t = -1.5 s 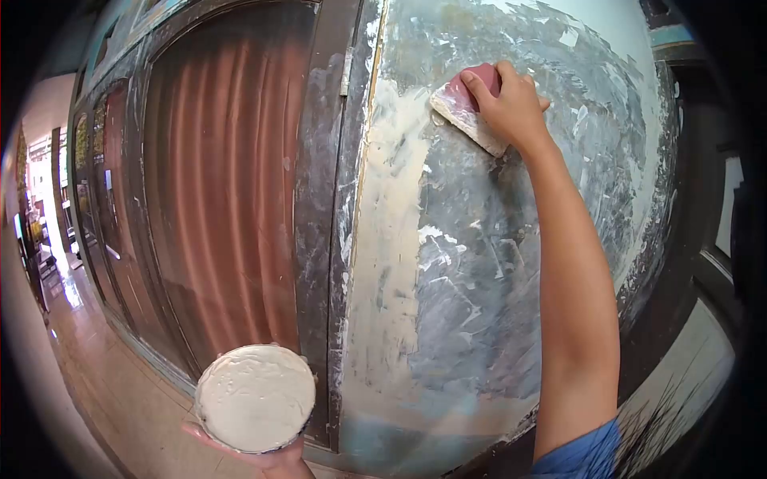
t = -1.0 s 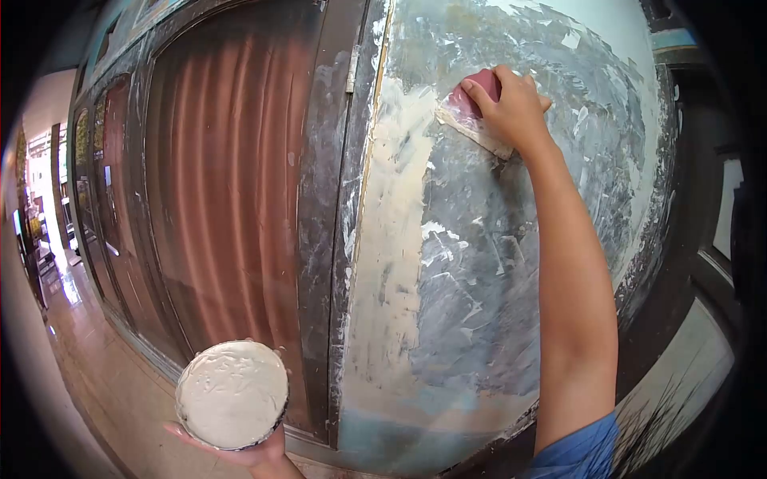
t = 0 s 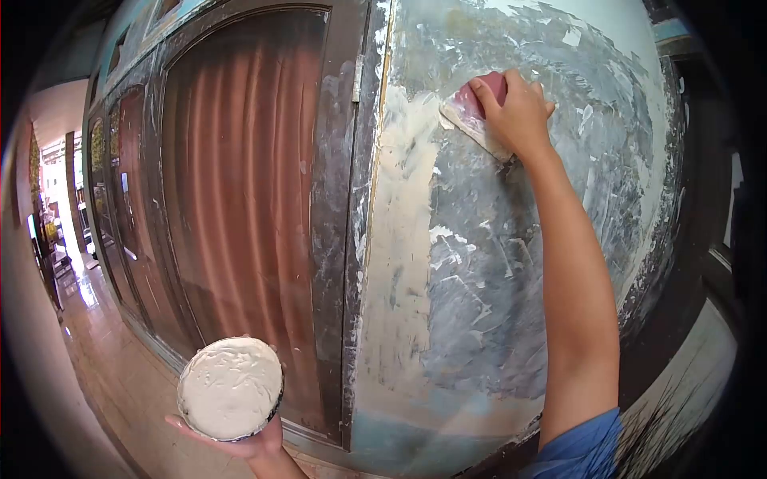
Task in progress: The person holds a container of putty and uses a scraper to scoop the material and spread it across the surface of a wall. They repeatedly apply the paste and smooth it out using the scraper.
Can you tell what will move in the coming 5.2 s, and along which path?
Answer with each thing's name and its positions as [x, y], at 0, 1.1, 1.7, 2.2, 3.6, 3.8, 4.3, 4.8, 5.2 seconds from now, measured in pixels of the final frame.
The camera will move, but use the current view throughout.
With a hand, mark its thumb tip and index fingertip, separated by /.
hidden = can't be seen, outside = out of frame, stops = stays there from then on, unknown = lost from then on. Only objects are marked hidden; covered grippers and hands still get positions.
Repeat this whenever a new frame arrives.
round container of putty: [230, 389] [236, 405] [225, 411] [230, 407] [232, 410] [231, 416] [244, 413] stops
red plastic scraper: [481, 110] [489, 109] [490, 110] [482, 124] [476, 125] [498, 112] [500, 125] [493, 129] [504, 122]
left hand: [170, 422]/[191, 367] [170, 440]/[185, 376] [161, 444]/[177, 374] [165, 437]/[186, 367] [170, 441]/[185, 378] [171, 450]/[187, 385] [176, 442]/[192, 378] stops
right hand: [473, 83]/[500, 88] [483, 81]/[504, 88] [483, 83]/[506, 92] [475, 97]/[500, 100] [467, 97]/[489, 98] [507, 84]/[526, 95] [504, 96]/[525, 108] [500, 98]/[520, 109] [512, 94]/[530, 107]

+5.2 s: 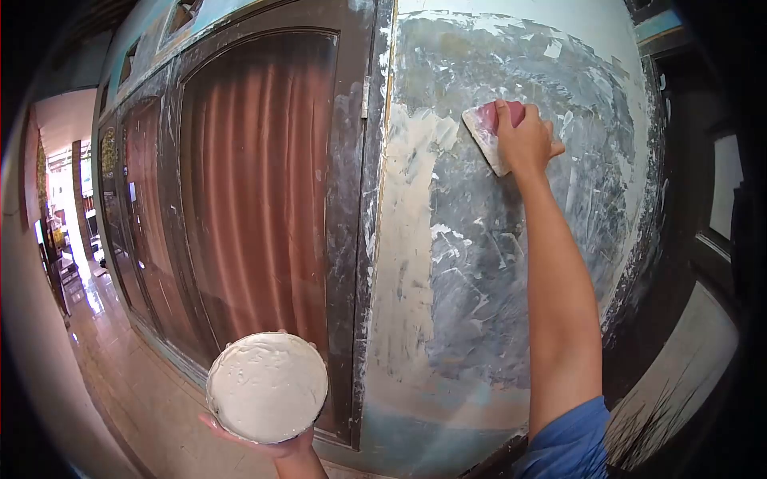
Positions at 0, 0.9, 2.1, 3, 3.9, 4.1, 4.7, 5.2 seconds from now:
round container of putty: [267, 388] [277, 377] [352, 345] [389, 342] [430, 324] [429, 325] [330, 312] [296, 308]
red plastic scraper: [493, 132] [509, 128] [447, 308] [471, 316] [495, 283] [479, 288] [478, 186] [469, 162]
left hand: [201, 417]/[222, 353] [201, 408]/[226, 339] [267, 347]/[325, 298] [310, 343]/[362, 300] [342, 328]/[402, 280] [341, 344]/[391, 287] [250, 311]/[301, 268] [225, 306]/[269, 266]
right hand: [498, 107]/[515, 116] [515, 102]/[534, 114] [466, 348]/[447, 334] [490, 345]/[473, 330] [512, 301]/[500, 289] [501, 301]/[489, 291] [475, 178]/[486, 161] [463, 148]/[485, 136]

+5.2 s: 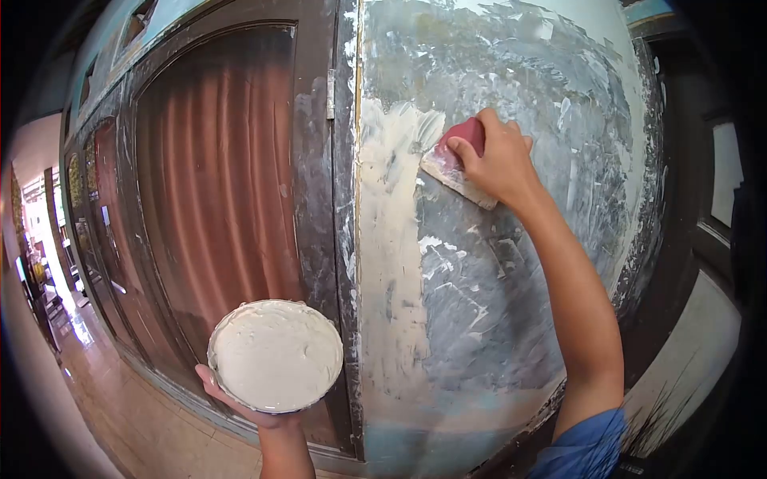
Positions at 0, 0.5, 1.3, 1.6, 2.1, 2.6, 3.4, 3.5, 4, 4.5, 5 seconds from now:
round container of putty: [276, 357] [267, 356] [254, 365] [247, 368] [248, 364] [276, 365] [338, 374] [365, 367] [458, 363] [465, 363] [476, 365]
red plastic scraper: [459, 163] [457, 160] [448, 165] [447, 169] [465, 127] [451, 169] [501, 167] [507, 224] [537, 300] [562, 297] [558, 308]
left hand: [197, 365]/[237, 312] [188, 373]/[220, 312] [175, 382]/[211, 323] [172, 385]/[206, 325] [173, 382]/[206, 328] [194, 376]/[233, 324] [243, 380]/[304, 320] [266, 370]/[337, 316] [380, 348]/[450, 310] [376, 355]/[447, 312] [392, 354]/[462, 313]
right hand: [451, 146]/[475, 130] [449, 146]/[471, 129] [440, 148]/[461, 129] [440, 153]/[461, 137] [458, 108]/[485, 101] [447, 154]/[470, 139] [514, 145]/[527, 132] [516, 193]/[518, 187] [528, 283]/[534, 284] [583, 296]/[579, 289] [574, 314]/[571, 307]

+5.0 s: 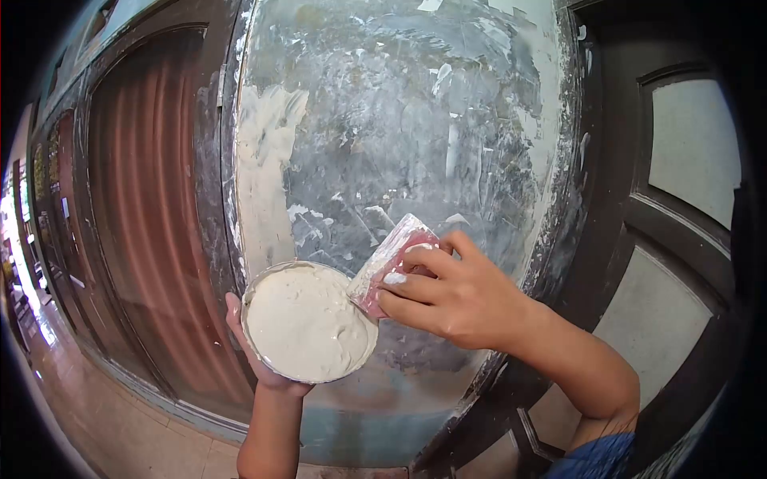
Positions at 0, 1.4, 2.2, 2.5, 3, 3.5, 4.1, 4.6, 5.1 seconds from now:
round container of putty: [309, 322] [209, 279] [178, 275] [174, 277] [166, 284] [163, 285] [166, 285] [164, 281] [199, 282]
red plastic scraper: [393, 267] [332, 129] [316, 110] [313, 112] [315, 114] [316, 104] [321, 104] [334, 98] [281, 139]
left hand: [223, 297]/[293, 268] [149, 254]/[204, 231] [127, 256]/[170, 232] [124, 261]/[166, 236] [113, 273]/[149, 243] [110, 274]/[147, 243] [114, 276]/[149, 248] [110, 271]/[147, 240] [137, 272]/[181, 240]
right hand: [417, 276]/[409, 267] [328, 109]/[345, 101] [307, 87]/[332, 78] [307, 89]/[330, 79] [307, 93]/[331, 83] [313, 79]/[338, 72] [315, 83]/[342, 80] [330, 73]/[360, 71] [302, 116]/[311, 103]

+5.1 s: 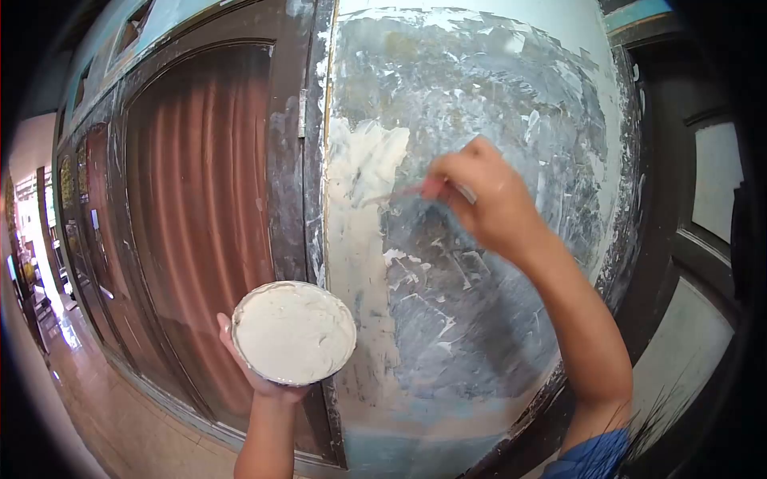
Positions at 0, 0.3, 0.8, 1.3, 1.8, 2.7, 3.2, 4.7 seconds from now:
round container of putty: [294, 333] [330, 332] [382, 355] [397, 356] [377, 347] [309, 352] [282, 378] [284, 365]
red plastic scraper: [413, 193] [424, 281] [478, 316] [483, 315] [456, 321] [424, 213] [417, 219] [363, 336]
left hand: [214, 322]/[268, 287] [250, 313]/[312, 284] [301, 342]/[367, 308] [317, 346]/[382, 310] [300, 334]/[366, 301] [233, 338]/[292, 308] [209, 365]/[261, 337] [212, 344]/[266, 321]
right hand: [439, 170]/[445, 157] [459, 239]/[464, 223] [499, 287]/[502, 273] [501, 293]/[501, 280] [479, 300]/[475, 289] [420, 194]/[439, 179] [410, 199]/[431, 187] [404, 296]/[414, 282]

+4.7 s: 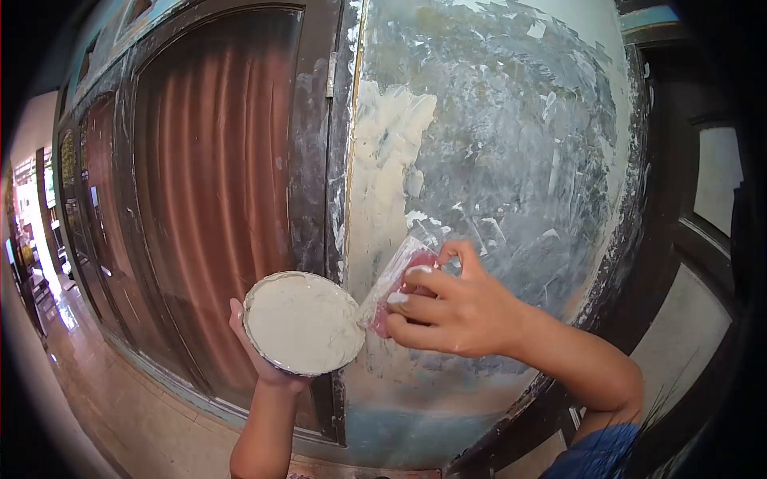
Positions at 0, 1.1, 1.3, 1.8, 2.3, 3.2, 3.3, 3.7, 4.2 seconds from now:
round container of putty: [304, 323] [322, 341] [315, 341] [284, 337] [280, 335] [278, 336] [276, 336] [266, 338] [259, 342]
red plastic scraper: [398, 285] [407, 296] [421, 248] [438, 195] [435, 191] [441, 170] [436, 185] [432, 183] [428, 202]
left hand: [228, 301]/[288, 276] [244, 315]/[309, 294] [239, 317]/[301, 294] [209, 319]/[260, 291] [209, 320]/[258, 292] [203, 321]/[254, 292] unknown
right hand: [440, 244]/[451, 230] [450, 258]/[467, 241] [452, 227]/[468, 213] [438, 180]/[454, 170] [432, 176]/[450, 169] [440, 147]/[461, 144] [432, 163]/[453, 158] [431, 159]/[452, 154] [426, 184]/[445, 174]

